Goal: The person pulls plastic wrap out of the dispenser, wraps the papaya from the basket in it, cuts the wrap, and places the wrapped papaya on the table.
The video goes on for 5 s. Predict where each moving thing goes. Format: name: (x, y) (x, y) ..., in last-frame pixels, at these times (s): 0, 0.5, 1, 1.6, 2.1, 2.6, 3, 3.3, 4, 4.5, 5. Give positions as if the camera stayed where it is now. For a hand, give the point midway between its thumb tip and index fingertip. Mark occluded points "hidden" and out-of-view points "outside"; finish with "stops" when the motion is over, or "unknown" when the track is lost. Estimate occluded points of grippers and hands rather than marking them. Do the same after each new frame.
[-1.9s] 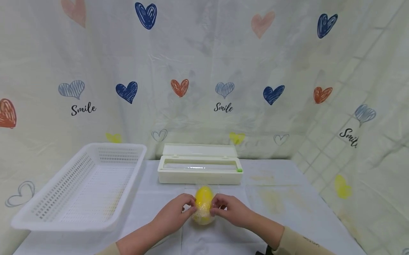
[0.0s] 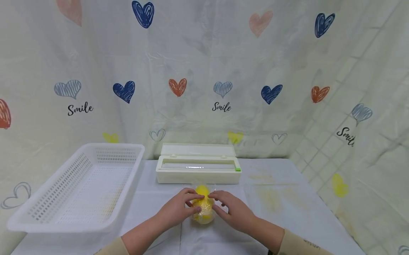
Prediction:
left hand: (209, 205) (206, 204) (206, 203) (206, 205) (206, 203) (205, 206) (203, 208) (204, 207) (203, 205) (199, 208) (195, 201)
right hand: (215, 203) (213, 209) (215, 209) (214, 209) (214, 209) (213, 208) (213, 210) (213, 200) (210, 197) (212, 204) (213, 207)

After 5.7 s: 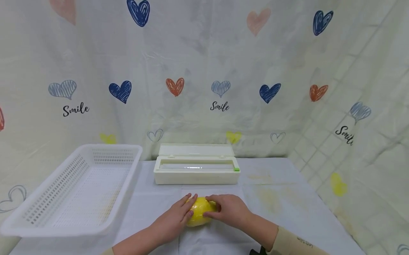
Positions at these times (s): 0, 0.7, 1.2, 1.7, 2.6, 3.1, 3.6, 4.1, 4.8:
yellow papaya in plastic wrap: (199, 211) (199, 210) (200, 211) (199, 210) (200, 212) (200, 211) (199, 203) stops
left hand: (202, 205) (199, 203) (202, 204) (197, 200) (194, 211) (200, 206) (199, 197) (195, 197) (192, 225)
right hand: (210, 209) (210, 204) (212, 208) (211, 208) (212, 205) (211, 205) (210, 198) (209, 196) (219, 220)

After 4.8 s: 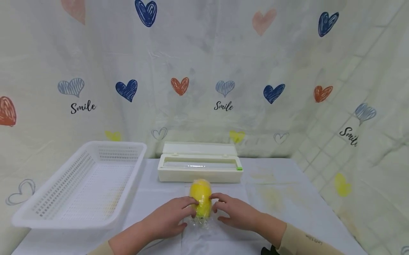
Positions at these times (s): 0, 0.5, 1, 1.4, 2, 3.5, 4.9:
left hand: (195, 222) (199, 219) (202, 217) (203, 215) (205, 210) (202, 202) (204, 198)
right hand: (221, 218) (216, 220) (215, 213) (213, 211) (209, 203) (212, 204) (207, 203)

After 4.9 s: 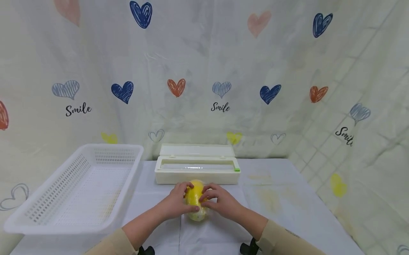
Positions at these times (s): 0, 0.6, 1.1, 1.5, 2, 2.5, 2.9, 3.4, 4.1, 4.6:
left hand: (202, 200) (200, 200) (197, 198) (196, 198) stops
right hand: (205, 205) (204, 207) (205, 203) (205, 204) (209, 206) (216, 197) (215, 203) (215, 202) (204, 201) (202, 201)

